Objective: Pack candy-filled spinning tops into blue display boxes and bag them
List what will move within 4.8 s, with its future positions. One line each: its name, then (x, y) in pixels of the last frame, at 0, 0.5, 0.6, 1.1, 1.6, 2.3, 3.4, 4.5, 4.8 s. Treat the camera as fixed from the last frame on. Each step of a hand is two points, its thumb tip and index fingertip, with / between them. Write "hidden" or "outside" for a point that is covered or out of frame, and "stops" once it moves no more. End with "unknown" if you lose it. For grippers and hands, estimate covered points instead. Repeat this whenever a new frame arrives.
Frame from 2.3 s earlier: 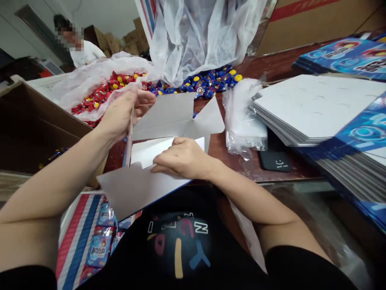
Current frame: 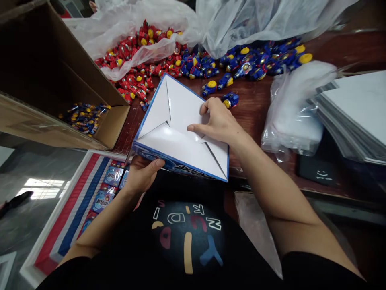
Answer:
blue display box: (181, 130) (195, 99) (204, 67) (172, 105) (173, 86) (179, 91) (199, 99) (173, 75) (173, 75)
red spinning top: hidden hidden hidden hidden hidden hidden (158, 94) (165, 104) (175, 95)
candy tube with yellow cap: hidden hidden hidden hidden hidden (143, 88) (150, 101) (150, 107) (152, 98)
right hand: (186, 131)/(203, 114) outside/(295, 49) (329, 53)/(275, 61) (195, 136)/(205, 119) (189, 112)/(192, 123) (193, 101)/(196, 77) (182, 93)/(186, 88) (152, 109)/(161, 112) (162, 99)/(168, 100)

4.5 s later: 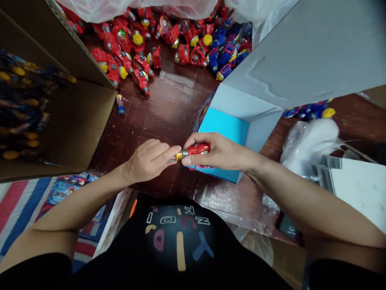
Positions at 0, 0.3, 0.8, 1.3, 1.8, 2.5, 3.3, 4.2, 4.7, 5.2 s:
red spinning top: (198, 151) (219, 146) (244, 113) (215, 110) (206, 103) (207, 98) stops
red spinning top: hidden hidden hidden hidden hidden (159, 122) (204, 154) (207, 120) stops
candy tube with yellow cap: (175, 157) (183, 143) (226, 108) (206, 110) hidden hidden hidden hidden hidden hidden
candy tube with yellow cap: (121, 104) (121, 104) (121, 104) (121, 104) (121, 104) (132, 130) (170, 162) (191, 128) hidden hidden
left hand: (174, 162)/(182, 152) (185, 153)/(190, 135) (213, 172)/(229, 166) (215, 165)/(228, 155) (210, 151)/(209, 143) (132, 133)/(138, 127) (179, 162)/(177, 169) (179, 144)/(160, 109) (78, 89)/(64, 77) unknown
right hand: (180, 164)/(185, 156) (205, 160)/(203, 142) (239, 116)/(239, 109) (213, 112)/(210, 106) (193, 101)/(190, 79) (153, 124)/(153, 118) (208, 156)/(192, 141) (204, 131)/(198, 108) (129, 83)/(129, 67) (144, 99)/(145, 81)

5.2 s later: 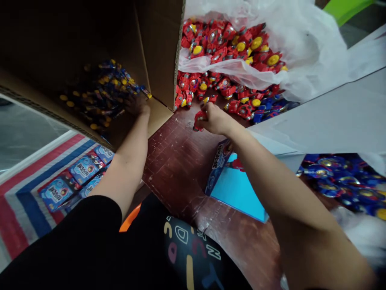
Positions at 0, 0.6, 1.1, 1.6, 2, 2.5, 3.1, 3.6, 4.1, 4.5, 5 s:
red spinning top: (200, 121) (248, 185) (238, 191) (241, 197) (262, 193) (247, 192) (242, 177) stops
red spinning top: hidden hidden hidden hidden hidden hidden hidden (181, 114) (195, 137) (195, 161) (213, 171)
candy tube with yellow cap: hidden (203, 173) (201, 185) (206, 191) (243, 178) (232, 179) (225, 175) (225, 175) (225, 175) hidden hidden
candy tube with yellow cap: hidden hidden hidden hidden hidden hidden hidden hidden (166, 128) (176, 160) (184, 166)
right hand: (197, 124)/(202, 112) (228, 192)/(241, 176) (221, 200)/(230, 184) (225, 204)/(234, 191) (257, 196)/(259, 185) (244, 187)/(239, 178) (194, 119)/(188, 101) (186, 120)/(179, 110) (197, 142)/(191, 131) (197, 172)/(193, 154) (219, 186)/(211, 170)

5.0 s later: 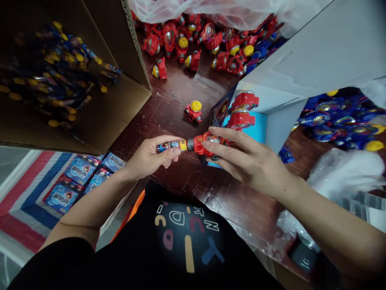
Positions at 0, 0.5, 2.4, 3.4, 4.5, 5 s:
red spinning top: (206, 144) (216, 161) (238, 167) stops
red spinning top: (194, 110) (194, 110) (192, 112) (170, 125) (257, 163) (302, 184)
candy tube with yellow cap: (171, 147) (177, 154) (219, 162) stops
candy tube with yellow cap: hidden hidden hidden hidden (233, 162) (315, 175)
left hand: (182, 151)/(184, 142) (187, 164)/(190, 152) (120, 96)/(109, 78) unknown
right hand: (214, 159)/(202, 144) (224, 179)/(219, 146) (198, 117)/(188, 108) (176, 132)/(167, 118) (292, 160)/(247, 159) (340, 200)/(293, 173)

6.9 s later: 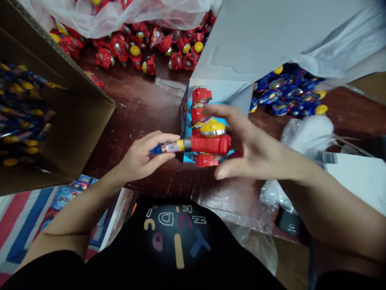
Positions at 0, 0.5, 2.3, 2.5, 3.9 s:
red spinning top: (210, 139) (290, 117) (234, 132) stops
blue spinning top: hidden hidden hidden (235, 127) (215, 146)
candy tube with yellow cap: (168, 147) (243, 126) (227, 144) stops
candy tube with yellow cap: hidden hidden (81, 117) (97, 102) (174, 146)
left hand: (173, 154)/(180, 141) (222, 161)/(236, 139) (74, 141)/(71, 136) (87, 113)/(89, 102) (172, 151)/(182, 138)
right hand: (203, 160)/(198, 122) (278, 128)/(280, 106) unknown

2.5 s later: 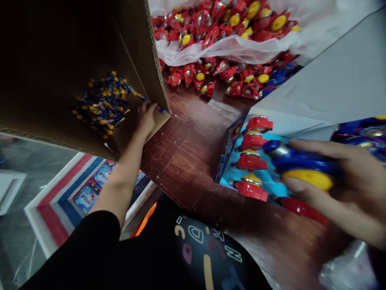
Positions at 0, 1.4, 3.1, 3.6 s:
blue display box: (271, 145) (271, 145) (237, 138) (240, 140)
blue spinning top: (303, 167) (267, 178) (234, 124) (241, 123)
candy tube with yellow cap: (160, 109) (229, 163) hidden hidden
left hand: (151, 115)/(155, 108) (226, 167)/(241, 158) (234, 87)/(225, 91) (135, 108)/(132, 105)
right hand: (275, 180)/(287, 139) (278, 202)/(273, 157) (242, 124)/(238, 114) unknown

